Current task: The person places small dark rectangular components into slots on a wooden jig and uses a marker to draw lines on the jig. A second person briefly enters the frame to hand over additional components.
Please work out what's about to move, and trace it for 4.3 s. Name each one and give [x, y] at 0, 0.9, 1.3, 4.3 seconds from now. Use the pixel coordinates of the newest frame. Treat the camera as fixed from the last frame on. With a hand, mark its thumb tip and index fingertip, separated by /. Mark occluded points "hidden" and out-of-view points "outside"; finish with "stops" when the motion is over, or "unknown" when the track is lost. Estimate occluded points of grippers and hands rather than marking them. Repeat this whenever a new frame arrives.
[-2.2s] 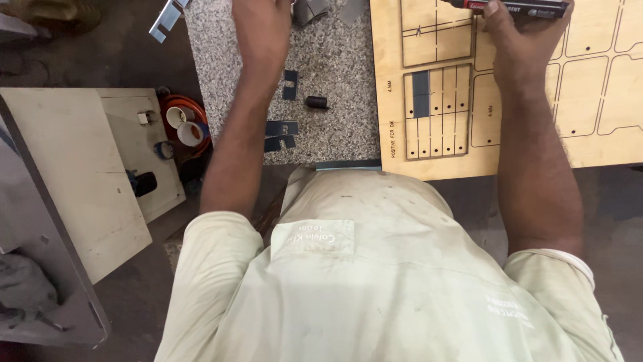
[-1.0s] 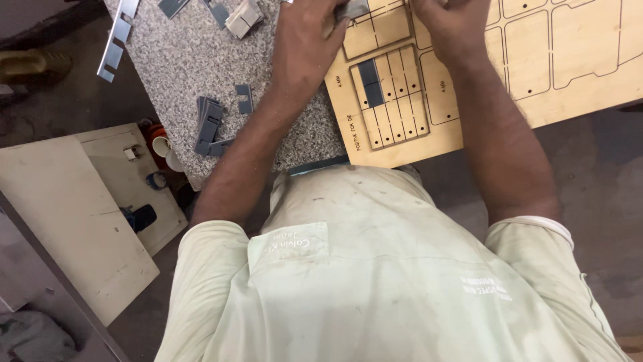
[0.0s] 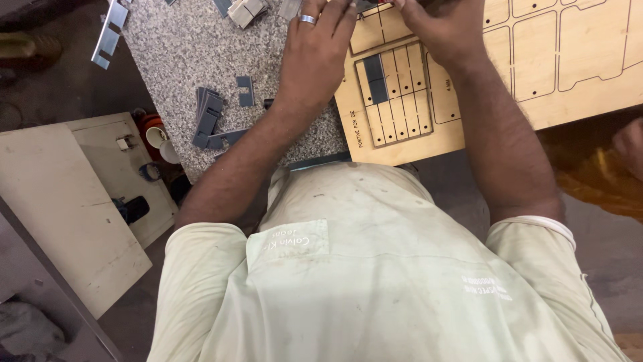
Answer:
black marker with red band: hidden [391, 8] outside hidden
left hand: [339, 37]/[351, 4] [336, 29]/[353, 5] [350, 22]/[344, 14] [339, 38]/[352, 2]
right hand: outside [412, 7]/[411, 8] outside [398, 1]/outside

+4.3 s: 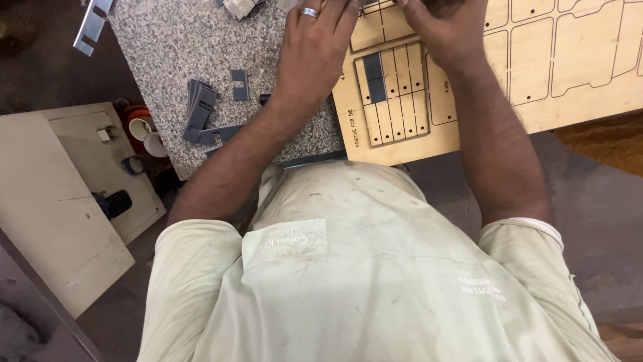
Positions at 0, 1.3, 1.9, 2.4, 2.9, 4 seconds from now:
small dark rectangular plate: [369, 2] [365, 3] outside hidden hidden hidden
left hand: [338, 32]/outside [353, 17]/[346, 9] outside unknown

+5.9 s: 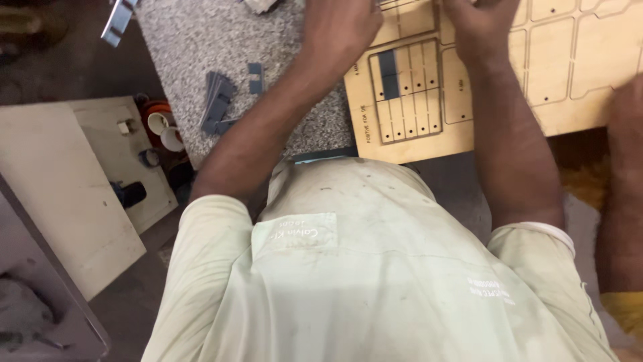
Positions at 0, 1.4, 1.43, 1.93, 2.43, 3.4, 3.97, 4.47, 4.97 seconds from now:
left hand: [374, 7]/[367, 7] outside outside outside outside [359, 34]/outside [362, 29]/outside [359, 25]/outside [372, 8]/outside
right hand: outside/[454, 3] outside outside outside outside outside outside [422, 2]/outside outside

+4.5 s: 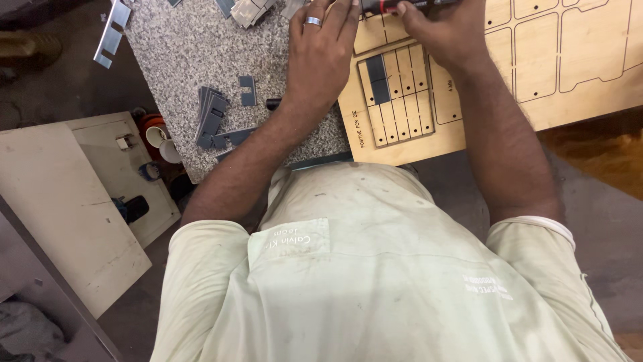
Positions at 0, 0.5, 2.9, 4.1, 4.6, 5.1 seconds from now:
black marker with red band: [407, 4] outside hidden outside [406, 3] hidden
small dark rectangular plate: hidden hidden [364, 3] [373, 3] [373, 4] [314, 8]
left hand: [342, 34]/[351, 1] [354, 16]/outside [343, 6]/outside [346, 32]/[357, 1] [348, 28]/[358, 2] unknown
right hand: [401, 7]/outside outside outside [402, 1]/outside [404, 5]/outside outside

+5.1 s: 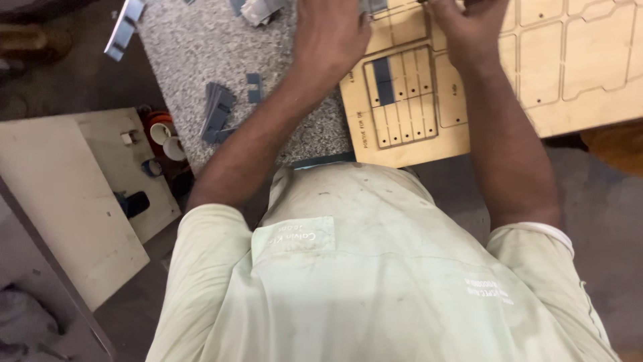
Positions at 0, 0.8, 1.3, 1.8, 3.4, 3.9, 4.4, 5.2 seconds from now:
small dark rectangular plate: [321, 8] [238, 11] hidden hidden hidden hidden hidden hidden
small dark rectangular plate: hidden hidden hidden [373, 2] [381, 6] [380, 5] [379, 4] [244, 9]
right hand: outside outside/[443, 1] outside unknown

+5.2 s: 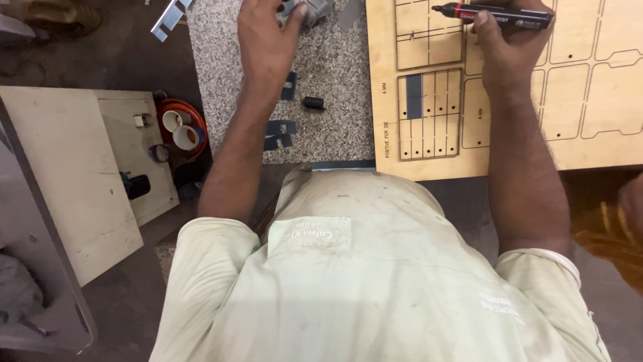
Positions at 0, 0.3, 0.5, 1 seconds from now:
stack of small grey metal plates: [316, 10] [319, 9] [323, 10] [282, 25]
left hand: [308, 13]/outside [317, 23]/outside [315, 20]/[312, 5] [279, 42]/[265, 26]
right hand: [479, 14]/[491, 0] [480, 13]/outside [478, 14]/outside [477, 15]/[490, 4]

